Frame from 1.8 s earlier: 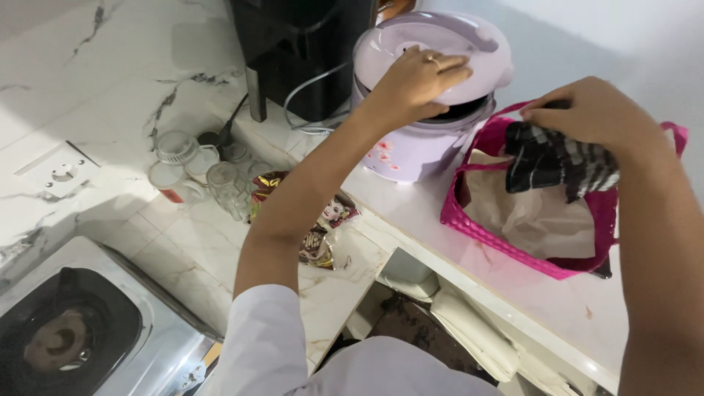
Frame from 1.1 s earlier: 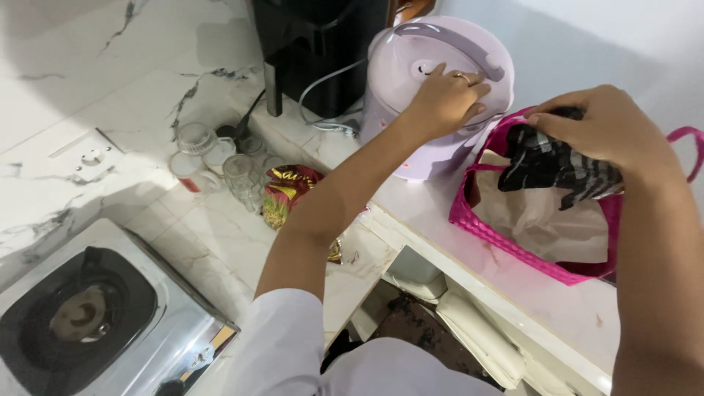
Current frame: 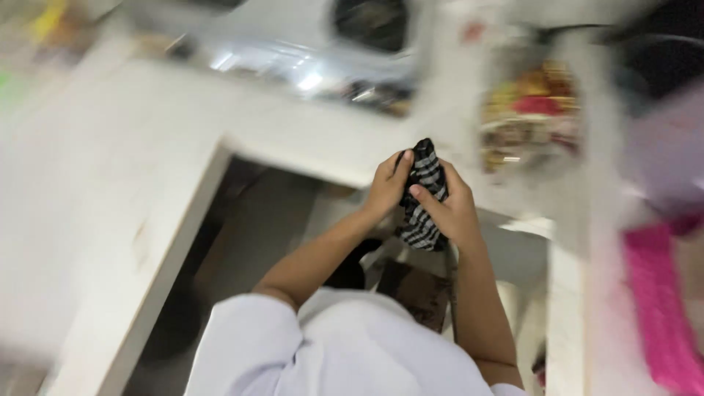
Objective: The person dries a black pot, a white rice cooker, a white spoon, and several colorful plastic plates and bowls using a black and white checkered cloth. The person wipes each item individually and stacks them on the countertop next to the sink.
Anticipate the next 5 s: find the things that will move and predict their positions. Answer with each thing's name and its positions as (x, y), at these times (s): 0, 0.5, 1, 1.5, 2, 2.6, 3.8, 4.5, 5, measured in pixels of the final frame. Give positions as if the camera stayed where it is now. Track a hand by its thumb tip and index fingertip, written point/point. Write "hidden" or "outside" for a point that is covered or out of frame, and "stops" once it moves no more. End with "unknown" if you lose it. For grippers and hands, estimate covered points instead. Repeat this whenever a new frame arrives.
black and white checkered cloth: (424, 195) (298, 274) (209, 350) (155, 377) (202, 340) (166, 342) outside outside outside
left hand: (411, 155)/(417, 164) (165, 277)/(173, 265) outside outside outside outside outside outside outside
right hand: (412, 187)/(424, 164) (308, 260)/(297, 240) (198, 325)/(193, 323) (141, 354)/(139, 348) (193, 318)/(193, 308) (159, 322)/(160, 304) outside outside outside

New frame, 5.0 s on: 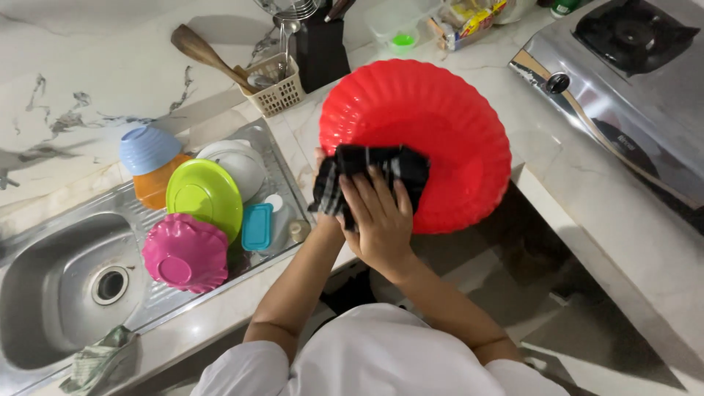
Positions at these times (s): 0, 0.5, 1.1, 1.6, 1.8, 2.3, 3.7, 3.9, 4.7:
black and white checkered cloth: (366, 176) (515, 157) (557, 191) (463, 145) (358, 178) (342, 164) (487, 93) (512, 117) (459, 128)
red oval plastic plate: (416, 146) (430, 139) (442, 175) (434, 187) (436, 188) (409, 176) (377, 111) (372, 114) (361, 107)
left hand: (324, 155)/(341, 159) (336, 156)/(360, 141) (385, 206)/(398, 193) (378, 240)/(384, 217) (370, 247)/(376, 244) (352, 237)/(358, 217) (343, 164)/(343, 150) (340, 158)/(343, 153) (323, 141)/(318, 143)
right hand: (342, 217)/(345, 181) (542, 131)/(518, 144) (596, 170)/(594, 166) (416, 166)/(438, 137) (356, 204)/(364, 179) (340, 205)/(327, 169) (495, 98)/(492, 79) (522, 119)/(519, 101) (467, 125)/(462, 113)

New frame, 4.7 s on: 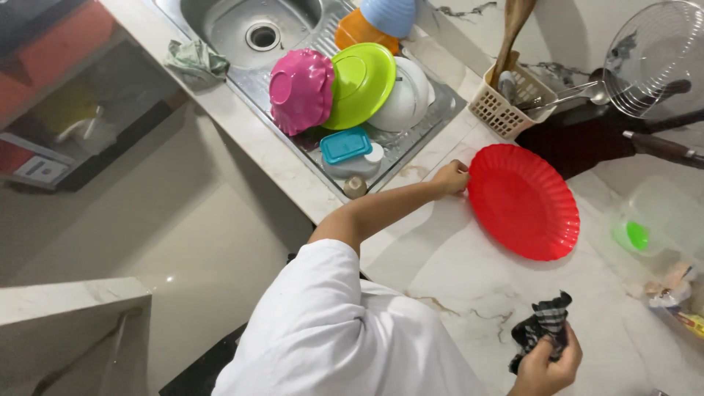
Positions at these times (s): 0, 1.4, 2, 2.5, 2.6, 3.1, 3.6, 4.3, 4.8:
black and white checkered cloth: (541, 328) (445, 233) (460, 234) (420, 186) (419, 196) (466, 196) (442, 213) (461, 264) (462, 192)
pink scalloped plastic bowl: (300, 91) (311, 103) (246, 66) (430, 179) (426, 184) (429, 206) (456, 203) (448, 194) (460, 200)
left hand: (468, 176)/(465, 171) (306, 145)/(294, 100) (246, 89)/(221, 56) (396, 181)/(406, 164) (392, 185)/(402, 170) (397, 205)/(407, 202) (426, 217)/(433, 182) (391, 163)/(405, 175) (418, 193)/(423, 188)
right hand: (549, 338)/(564, 328) (459, 238)/(453, 218) (473, 241)/(474, 220) (399, 199)/(413, 186) (396, 213)/(406, 200) (433, 225)/(439, 201) (427, 212)/(442, 196) (487, 220)/(489, 206) (398, 207)/(424, 176)

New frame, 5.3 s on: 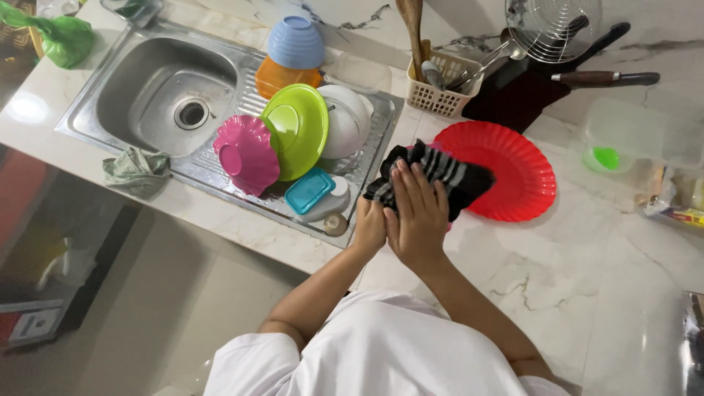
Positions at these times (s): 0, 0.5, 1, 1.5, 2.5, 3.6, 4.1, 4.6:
black and white checkered cloth: (431, 179) (427, 188) (480, 180) (452, 216) (415, 194) (504, 282) (511, 274) (492, 271)
pink scalloped plastic bowl: (429, 189) (421, 175) (419, 200) (407, 211) (445, 220) (502, 156) (497, 158) (496, 167)
left hand: (383, 188)/(396, 194) (365, 170)/(381, 178) (384, 188)/(401, 198) (363, 197)/(365, 214) (387, 202)/(400, 204) (460, 125)/(463, 127) (462, 130)/(458, 135) (460, 145)/(446, 130)
right hand: (387, 207)/(397, 172) (386, 214)/(385, 188) (427, 183)/(441, 158) (460, 176)/(449, 177) (408, 209)/(424, 188) (504, 266)/(507, 251) (512, 261)/(514, 245) (493, 255)/(492, 239)

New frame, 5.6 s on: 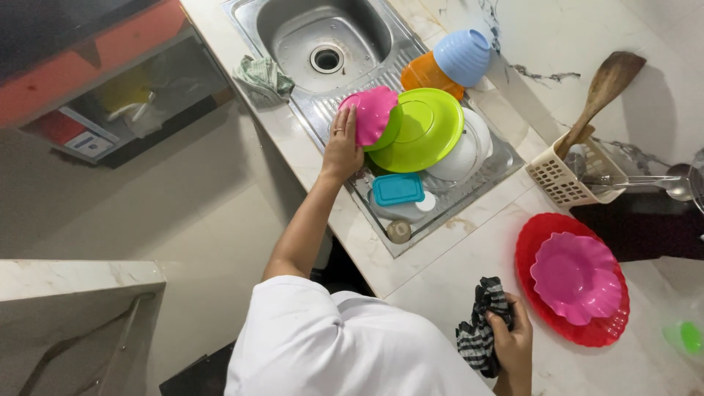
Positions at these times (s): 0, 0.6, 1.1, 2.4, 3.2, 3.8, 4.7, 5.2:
black and white checkered cloth: (483, 328) (515, 268) (514, 216) (525, 228) (493, 244) (496, 253) (616, 278) (533, 261)
pink scalloped plastic bowl: (367, 117) (411, 142) (459, 222) (477, 228) (476, 236) (507, 225) (496, 220) (498, 248)
left hand: (358, 145)/(352, 106) (375, 150)/(379, 140) (426, 205)/(433, 219) (445, 211)/(440, 228) (449, 211)/(469, 214) (485, 205)/(493, 213) (459, 195)/(466, 220) (487, 235)/(483, 248)
right hand: (490, 312)/(493, 297) (527, 268)/(548, 243) (505, 225)/(507, 210) (511, 238)/(533, 217) (492, 270)/(500, 241) (475, 270)/(495, 247) (589, 265)/(610, 268) (499, 277)/(527, 257)

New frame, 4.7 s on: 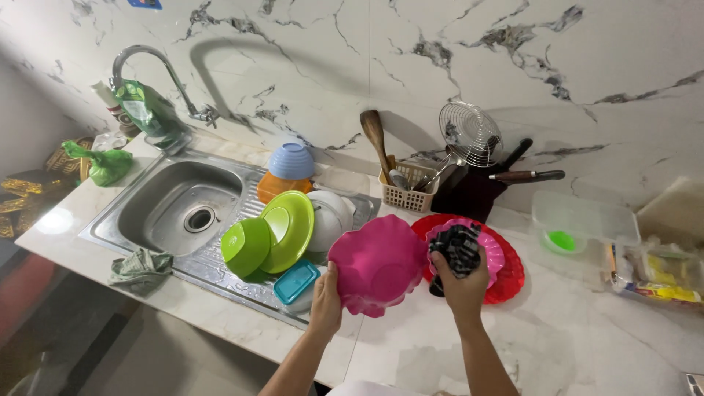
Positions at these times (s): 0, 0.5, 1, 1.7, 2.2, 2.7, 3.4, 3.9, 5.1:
black and white checkered cloth: (455, 251) (386, 279) (403, 268) (408, 247) (421, 259) (416, 276) (407, 323) (386, 282) (544, 350)
pink scalloped plastic bowl: (377, 264) (392, 283) (393, 282) (394, 281) (387, 271) (374, 279) (392, 296) (399, 307) (460, 258)
left hand: (330, 266)/(349, 279) (368, 280)/(378, 292) (364, 271)/(369, 295) (362, 268)/(373, 287) (342, 266)/(360, 260) (325, 278)/(348, 277) (358, 294)/(373, 298) (358, 310)/(371, 304) (430, 240)/(428, 250)
right hand: (433, 254)/(450, 247) (376, 307)/(379, 279) (398, 274)/(403, 253) (402, 240)/(409, 228) (424, 249)/(430, 232) (418, 283)/(426, 258) (403, 322)/(416, 311) (377, 309)/(376, 273) (548, 349)/(566, 337)

